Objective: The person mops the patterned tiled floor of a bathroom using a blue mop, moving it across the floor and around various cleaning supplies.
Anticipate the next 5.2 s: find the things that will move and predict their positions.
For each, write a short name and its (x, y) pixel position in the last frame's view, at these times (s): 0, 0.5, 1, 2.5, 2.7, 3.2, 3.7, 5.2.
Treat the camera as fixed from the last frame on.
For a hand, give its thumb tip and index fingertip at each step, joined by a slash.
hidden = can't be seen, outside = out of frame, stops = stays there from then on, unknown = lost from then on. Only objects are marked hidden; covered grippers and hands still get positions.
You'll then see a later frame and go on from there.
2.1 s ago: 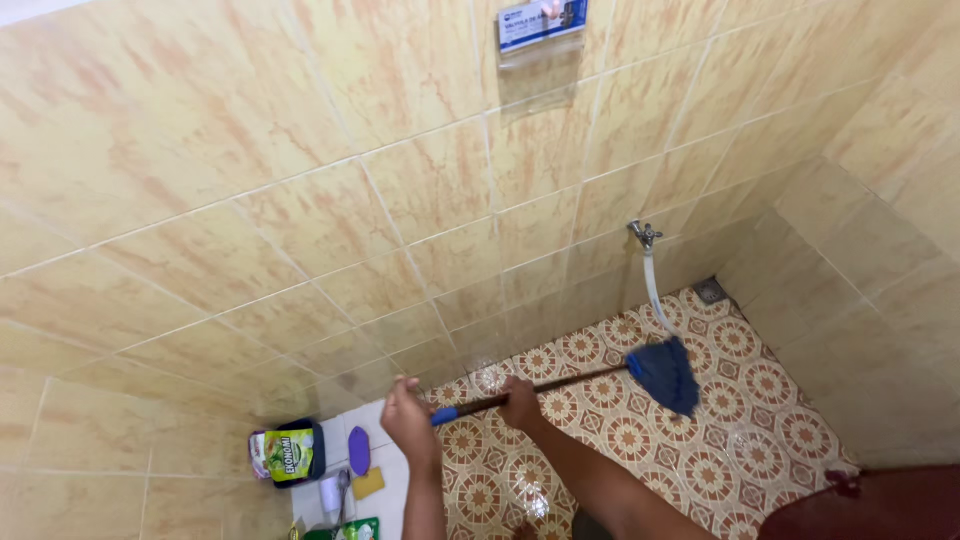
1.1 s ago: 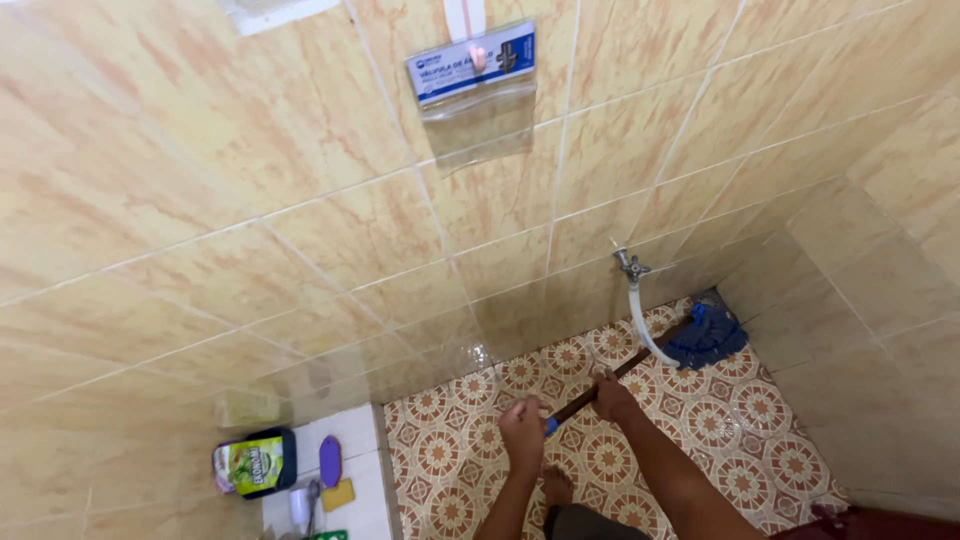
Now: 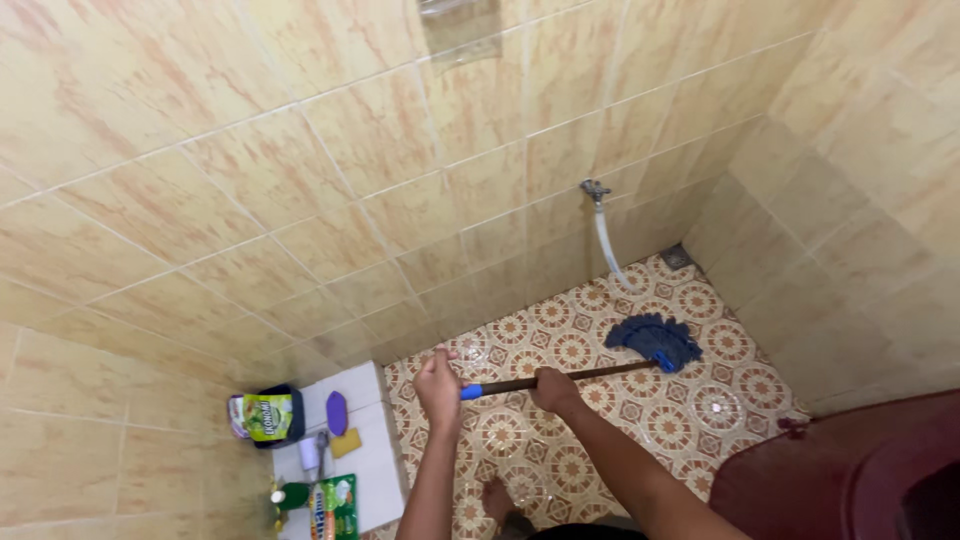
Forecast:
blue mop with brown handle: (597, 372) (747, 439) (635, 471) (656, 414) (621, 416) (406, 403) (427, 404) (536, 298)
left hand: (439, 348)/(457, 356) (610, 448)/(626, 458) (472, 498)/(488, 505) (496, 422)/(523, 441) (450, 418)/(469, 448) (196, 454)/(218, 490) (259, 410)/(262, 437) (425, 319)/(443, 349)
right hand: (529, 388)/(536, 385) (667, 468)/(671, 456) (564, 492)/(570, 475) (590, 432)/(592, 424) (554, 431)/(557, 422) (364, 431)/(366, 425) (381, 425)/(385, 415) (493, 337)/(491, 328)

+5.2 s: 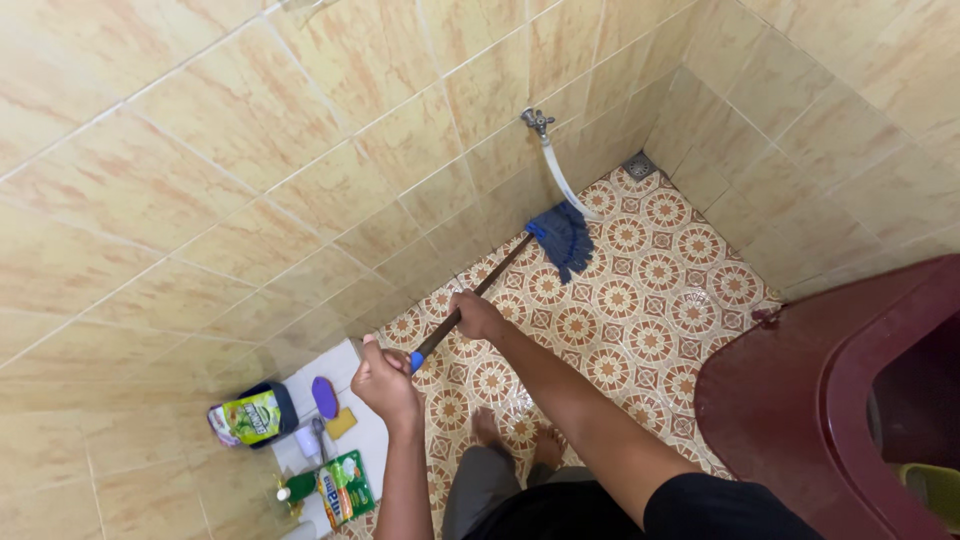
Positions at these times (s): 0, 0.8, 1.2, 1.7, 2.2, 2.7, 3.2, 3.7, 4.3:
blue mop with brown handle: (492, 278) (481, 213) (557, 188) (615, 214) (614, 325) (621, 383) (692, 501) (625, 392) (627, 396)
left hand: (366, 339)/(393, 367) (321, 267)/(333, 282) (441, 213)/(457, 237) (537, 71)/(533, 112) (547, 137)/(536, 171) (536, 220)/(518, 247) (616, 414)/(595, 432) (534, 208)/(520, 233) (573, 232)/(548, 253)
right hand: (458, 320)/(454, 312) (431, 261)/(432, 253) (515, 233)/(518, 223) (553, 204)/(560, 206) (558, 270)/(566, 276) (559, 328)/(569, 325) (625, 450)/(633, 453) (560, 327)/(563, 330) (573, 337)/(581, 341)

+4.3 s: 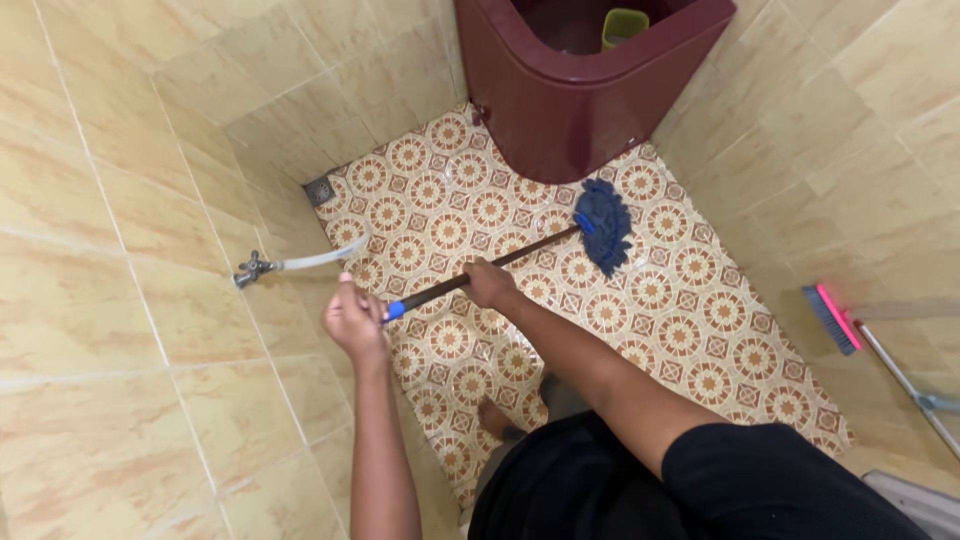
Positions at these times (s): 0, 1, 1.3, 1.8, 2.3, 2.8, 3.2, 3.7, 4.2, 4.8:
blue mop with brown handle: (519, 253) (530, 296) (536, 321) (643, 264) (617, 201) (619, 130) (691, 160) (696, 188) (690, 175) (795, 351)
left hand: (341, 280)/(357, 310) (283, 316)/(303, 332) (294, 313)/(311, 336) (502, 269)/(506, 292) (399, 113)/(426, 143) outside/(427, 28) outside/(571, 21) (584, 26)/(575, 45) outside (718, 275)/(702, 298)
right hand: (462, 288)/(468, 280) (443, 328)/(452, 318) (443, 341)/(453, 333) (576, 293)/(577, 287) (521, 212)/(527, 212) (526, 133)/(533, 135) (614, 145)/(621, 148) (625, 170)/(629, 171) (623, 143)/(629, 146) (711, 326)/(719, 331)

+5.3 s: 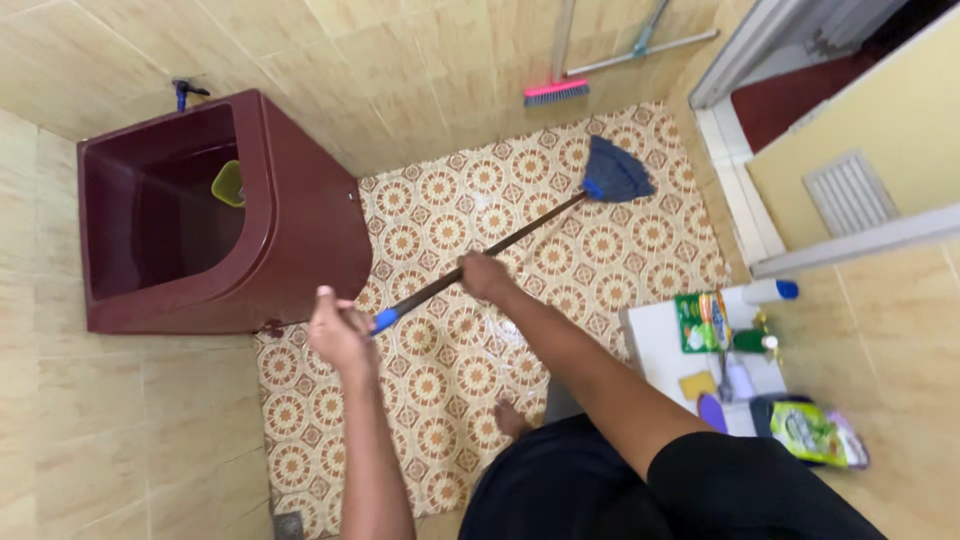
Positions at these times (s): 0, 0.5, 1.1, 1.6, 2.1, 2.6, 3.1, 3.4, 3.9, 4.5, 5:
blue mop with brown handle: (519, 234) (573, 330) (567, 317) (557, 300) (635, 319) (466, 311) (552, 252) (623, 206) (486, 206) (483, 194) (635, 141)
left hand: (323, 294)/(347, 310) (377, 366)/(392, 391) (353, 331)/(374, 346) (329, 321)/(350, 338) (474, 347)/(488, 366) (216, 405)/(269, 407) (364, 311)/(387, 329) (490, 263)/(508, 277) (286, 290)/(315, 302) (311, 265)/(339, 276) (508, 201)/(529, 210)
right hand: (458, 281)/(464, 279) (499, 360)/(502, 352) (496, 339)/(497, 339) (470, 334)/(481, 316) (557, 340)/(568, 337) (410, 343)/(413, 335) (492, 297)/(496, 288) (568, 252)/(574, 248) (438, 260)/(436, 246) (447, 245)/(444, 242) (586, 197)/(590, 193)

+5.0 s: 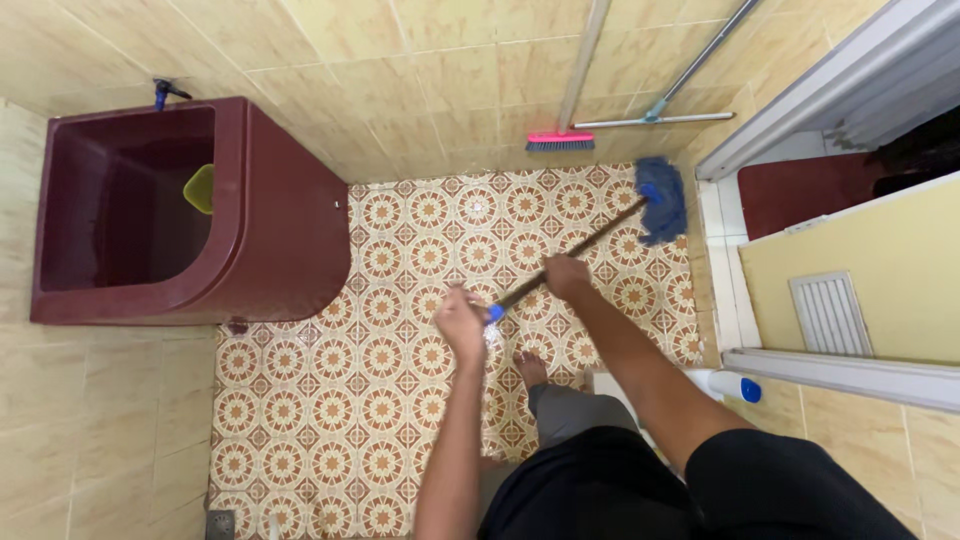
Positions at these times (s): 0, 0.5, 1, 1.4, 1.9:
blue mop with brown handle: (594, 237) (488, 321) (345, 466) (369, 419) (379, 398)
left hand: (458, 288)/(477, 300) (317, 436)/(341, 435) outside outside outside
right hand: (545, 277)/(550, 273) (447, 367)/(444, 352) (357, 528)/(346, 519) (390, 475)/(383, 466) (395, 460)/(397, 440)

